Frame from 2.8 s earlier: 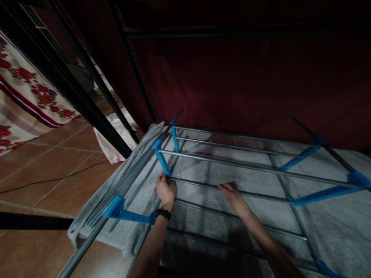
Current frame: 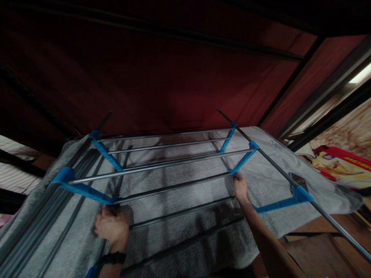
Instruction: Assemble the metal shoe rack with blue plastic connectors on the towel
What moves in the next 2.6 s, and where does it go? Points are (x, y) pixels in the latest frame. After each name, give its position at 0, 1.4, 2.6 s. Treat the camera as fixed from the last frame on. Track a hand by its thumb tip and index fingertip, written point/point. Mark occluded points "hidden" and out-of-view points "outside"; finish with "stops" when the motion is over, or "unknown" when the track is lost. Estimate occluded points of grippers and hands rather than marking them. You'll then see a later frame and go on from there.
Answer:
gray metal rod: (183, 212) (186, 221) (181, 222)
left hand: (119, 212)/(115, 207) (130, 226)/(130, 205) (151, 227)/(157, 218)
right hand: (234, 180)/(231, 173) (227, 186)/(228, 177) (203, 209)/(199, 207)

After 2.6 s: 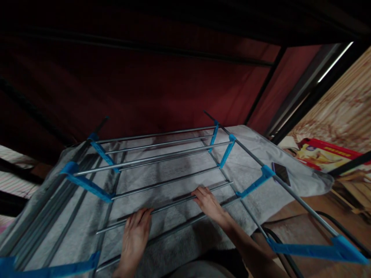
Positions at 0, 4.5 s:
gray metal rod: (171, 205) (171, 158)
right hand: (195, 198)/(191, 197) (182, 156)/(178, 155)

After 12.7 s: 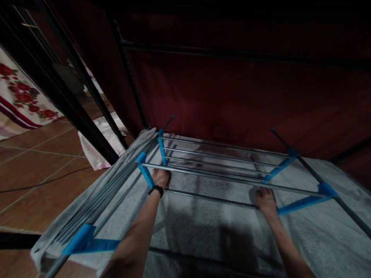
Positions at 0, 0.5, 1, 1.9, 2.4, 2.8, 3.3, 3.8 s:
metal shoe rack frame with blue connectors: (220, 178) hidden hidden (221, 193) stops
right hand: (255, 191)/(253, 189) (227, 209)/(218, 205) (217, 192)/(210, 187) (206, 175)/(201, 173) stops

